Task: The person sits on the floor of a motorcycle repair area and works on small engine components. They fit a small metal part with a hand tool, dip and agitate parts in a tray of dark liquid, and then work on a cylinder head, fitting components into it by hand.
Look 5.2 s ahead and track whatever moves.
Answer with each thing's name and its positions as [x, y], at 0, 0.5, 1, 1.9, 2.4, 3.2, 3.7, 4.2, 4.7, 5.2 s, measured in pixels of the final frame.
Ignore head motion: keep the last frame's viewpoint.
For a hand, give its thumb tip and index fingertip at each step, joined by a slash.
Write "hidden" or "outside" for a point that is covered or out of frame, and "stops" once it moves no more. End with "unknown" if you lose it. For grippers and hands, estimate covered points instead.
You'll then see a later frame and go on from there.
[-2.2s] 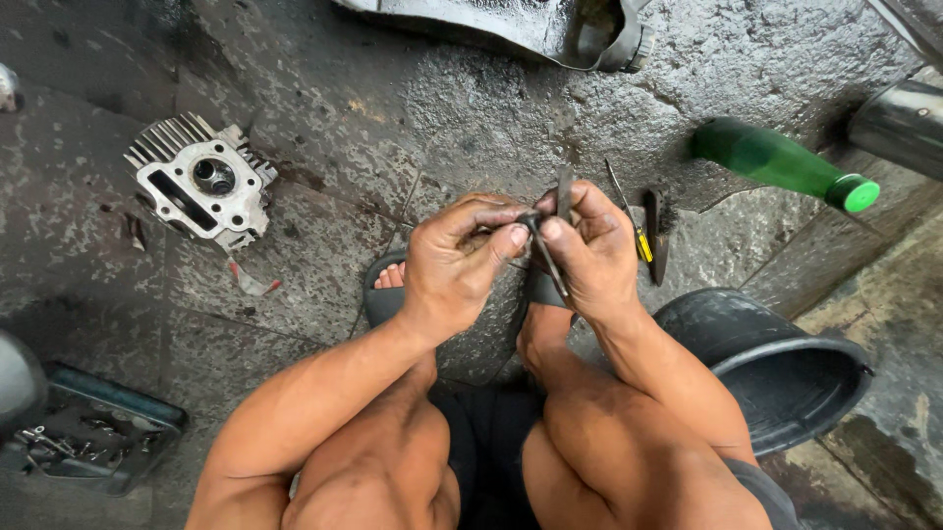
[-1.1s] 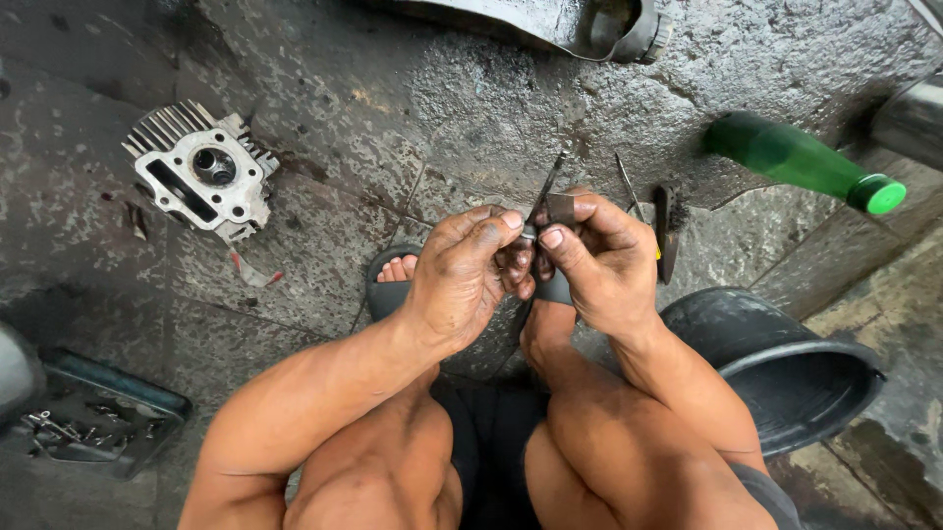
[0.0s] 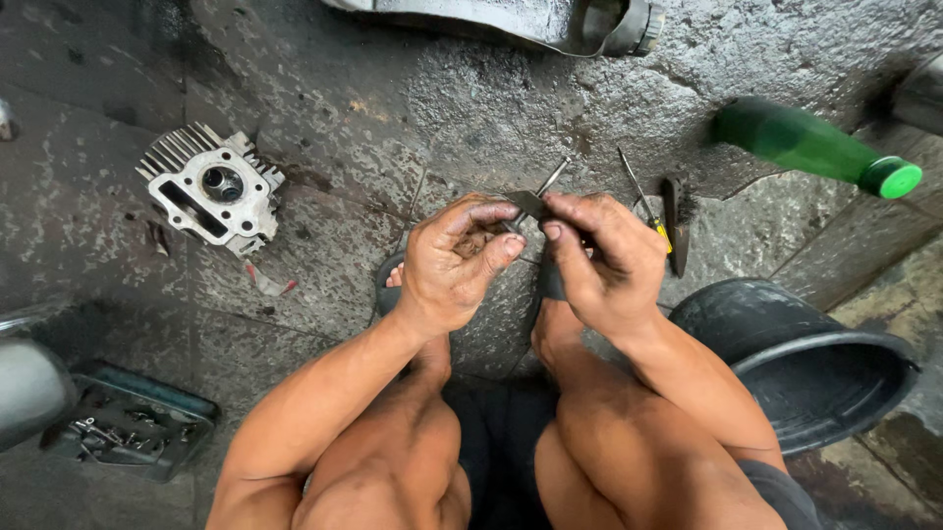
steel engine valve: [541, 191] [538, 186] [540, 182] [528, 87] [566, 43] outside hidden hidden hidden [562, 94]
flat dark scraper blade: [530, 206] [518, 211] [521, 215] [516, 111] [544, 42] outside outside [597, 17] [526, 102] [524, 117]
left hand: [516, 242]/[513, 216] [512, 233]/[515, 210] [508, 225]/[519, 205] [507, 137]/[507, 114] [532, 105]/[523, 76] outside outside [593, 51]/[597, 16] [498, 115]/[516, 100] [500, 113]/[517, 115]
right hand: [552, 226]/[552, 201] [544, 223]/[544, 209] [542, 218]/[546, 209] [538, 121]/[538, 105] [552, 41]/[555, 21] outside [757, 3]/outside [632, 43]/[642, 12] [537, 122]/[548, 105] [536, 138]/[551, 119]

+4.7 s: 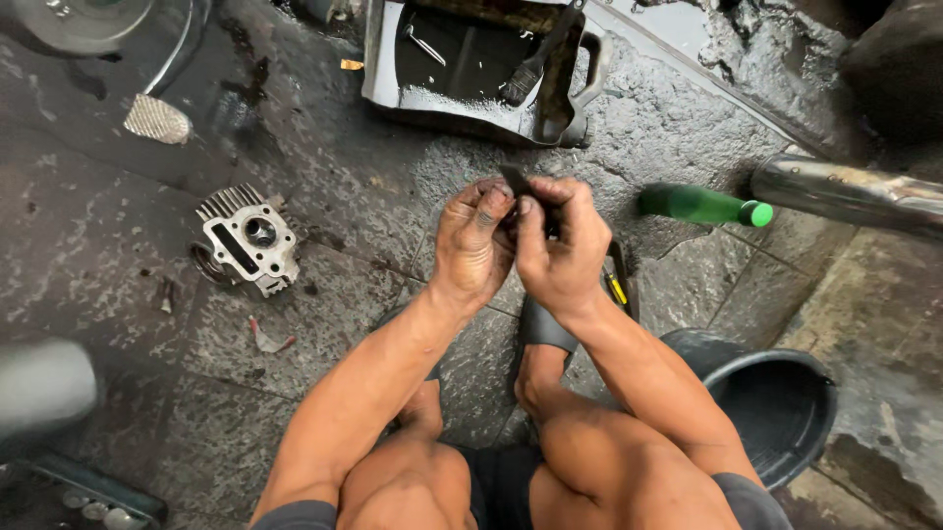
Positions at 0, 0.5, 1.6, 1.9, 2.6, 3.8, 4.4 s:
steel engine valve: hidden [541, 184] [557, 193] [555, 195] [463, 198] hidden hidden
flat dark scraper blade: [520, 185] [519, 196] [554, 191] [550, 197] [622, 220] [539, 247] [495, 258]
folded dark sandpaper strip: [167, 297] [167, 297] [167, 297] [167, 297] [167, 297] [167, 297] [244, 359]
left hand: [499, 197]/[509, 189] [500, 196]/[510, 199] [511, 210]/[525, 198] [513, 217]/[520, 204] [444, 196]/[447, 183] [237, 199]/[249, 220] [248, 342]/[238, 346]
right hand: [528, 199]/[536, 187] [527, 210]/[538, 196] [564, 201]/[574, 200] [558, 207]/[569, 200] [626, 221]/[632, 219] [530, 249]/[533, 241] [485, 263]/[486, 255]

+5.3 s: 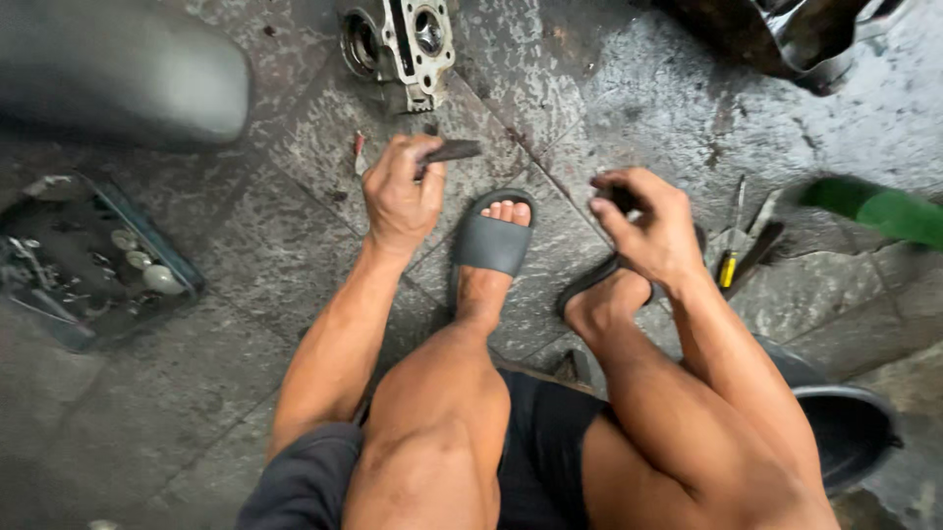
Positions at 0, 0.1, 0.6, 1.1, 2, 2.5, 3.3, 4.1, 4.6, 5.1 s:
flat dark scraper blade: [619, 196] [604, 187] [618, 203] [725, 123] hidden hidden hidden hidden hidden hidden
folded dark sandpaper strip: [448, 152] [482, 158] [609, 177] [745, 112] hidden hidden hidden hidden hidden hidden
cut-open plastic jug tray: [781, 29] [781, 29] [781, 29] [781, 29] [781, 29] [781, 29] [696, 49] [703, 52] stops
left hand: [433, 153]/[429, 138] [474, 162]/[474, 145] [598, 187]/[587, 184] outside outside outside [632, 78]/[630, 78] [674, 80]/[665, 67] outside/[648, 2] [649, 9]/outside
right hand: [597, 203]/[601, 181] [577, 203]/[585, 166] [612, 191]/[610, 174] [742, 110]/[748, 107] outside outside [658, 105]/[681, 109] [755, 25]/[759, 39] outside [655, 13]/outside

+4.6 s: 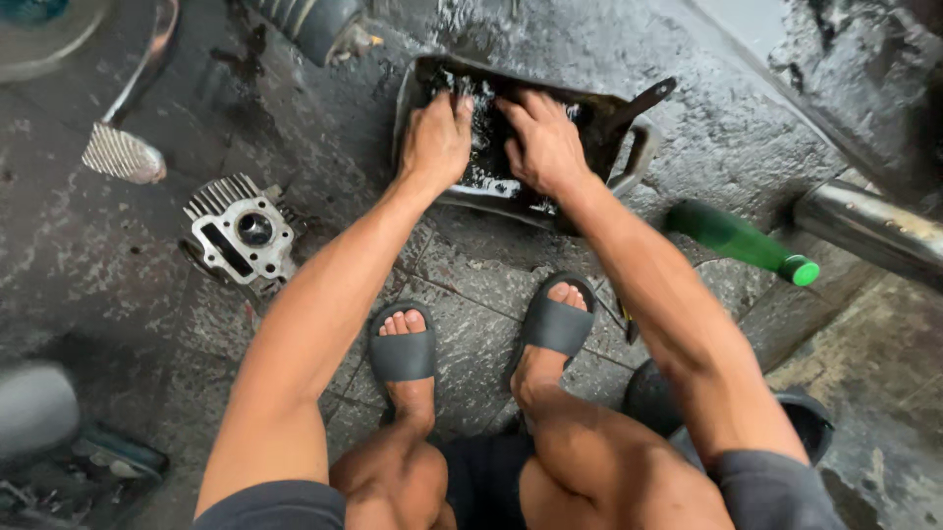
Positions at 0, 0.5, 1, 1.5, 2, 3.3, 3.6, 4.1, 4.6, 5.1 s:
folded dark sandpaper strip: hidden hidden [452, 104] [452, 104] hidden hidden hidden [477, 115] [479, 119] [481, 123]
left hand: [470, 97]/[460, 107] [462, 115]/[433, 73] [451, 153]/[449, 156] [466, 160]/[457, 164] [457, 162]/[447, 174] [461, 130]/[458, 142] [463, 132]/[460, 141] [463, 129]/[462, 134] [457, 136]/[458, 136] [466, 138]/[459, 150]
right hand: [488, 121]/[463, 71] [453, 134]/[450, 82] [453, 147]/[465, 135] [470, 115]/[480, 116] [441, 99]/[458, 68] [469, 114]/[467, 90] [472, 141]/[462, 115] [472, 140]/[452, 91] [478, 156]/[461, 92] [485, 171]/[467, 107]

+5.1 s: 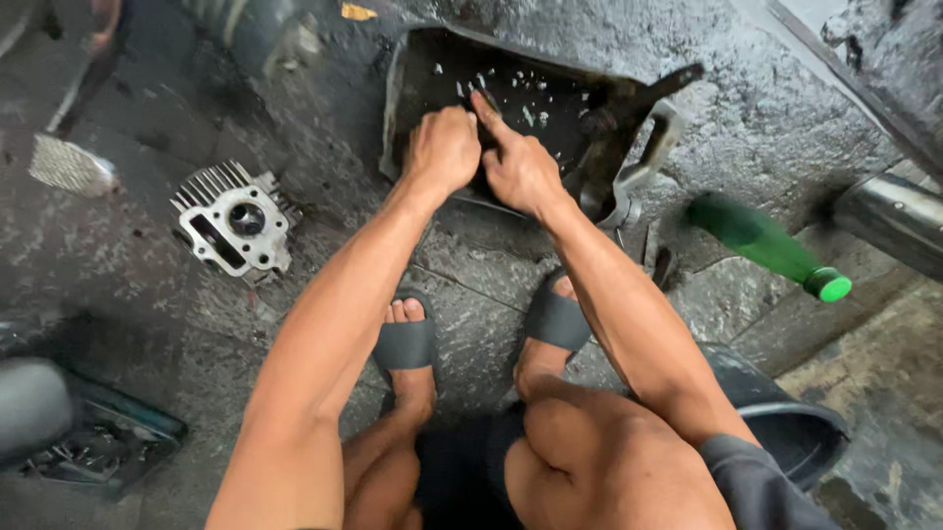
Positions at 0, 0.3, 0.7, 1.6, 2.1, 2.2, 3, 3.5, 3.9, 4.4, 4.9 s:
folded dark sandpaper strip: [488, 103] [483, 105] [485, 107] [491, 112] [491, 110] [487, 109] [493, 118] [490, 122] [495, 130] [486, 115] [524, 125]
left hand: [473, 118]/[467, 130] [474, 122]/[468, 130] [472, 124]/[468, 125] [473, 119]/[471, 116] [477, 124]/[467, 137] [477, 123]/[469, 137] [475, 136]/[471, 142] [472, 138]/[469, 141] [474, 142]/[470, 148] [473, 140]/[469, 142] [489, 161]/[481, 161]
right hand: [491, 156]/[474, 85] [482, 148]/[462, 75] [492, 173]/[468, 97] [489, 163]/[467, 82] [481, 159]/[463, 68] [482, 160]/[468, 81] [484, 160]/[463, 90] [487, 164]/[464, 92] [491, 181]/[470, 101] [491, 165]/[470, 107] [523, 155]/[508, 134]

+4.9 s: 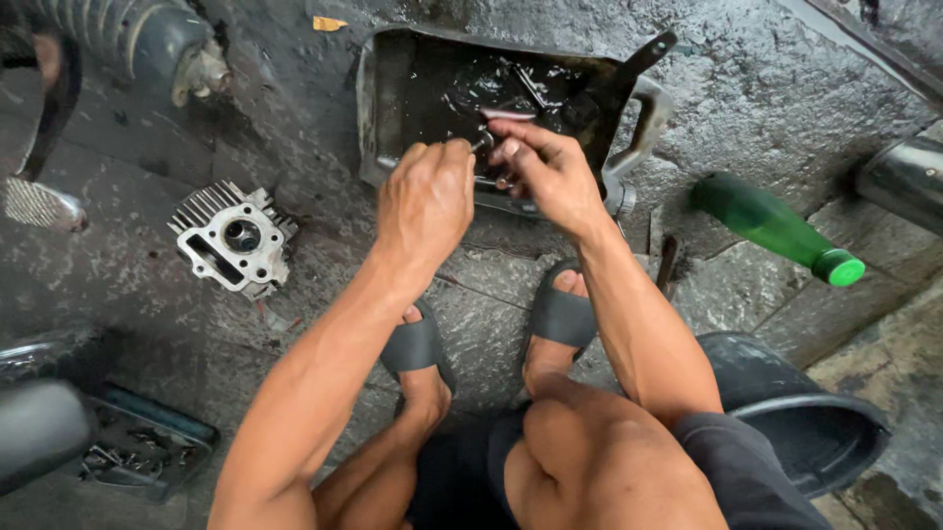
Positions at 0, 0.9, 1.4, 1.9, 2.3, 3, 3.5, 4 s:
steel engine valve: [480, 146] [490, 185] hidden hidden hidden hidden hidden hidden
folded dark sandpaper strip: [508, 116] [528, 164] [518, 153] hidden hidden [520, 97] [494, 108] [448, 89]
steel engine valve: [530, 88] [530, 88] [530, 88] [530, 88] [466, 94] [438, 90] [416, 87] hidden
left hand: [467, 157]/[461, 158] [497, 187]/[489, 171] [485, 181]/[478, 170] [519, 100]/[532, 78] [444, 113]/[434, 102] [479, 95]/[475, 91] [443, 104]/[433, 114] [444, 104]/[445, 115]
right hand: [509, 147]/[494, 127] [514, 195]/[516, 178] [510, 182]/[509, 165] [511, 178]/[524, 182] [482, 131]/[501, 146] [502, 88]/[523, 72] [484, 115]/[497, 94] [462, 133]/[429, 70]

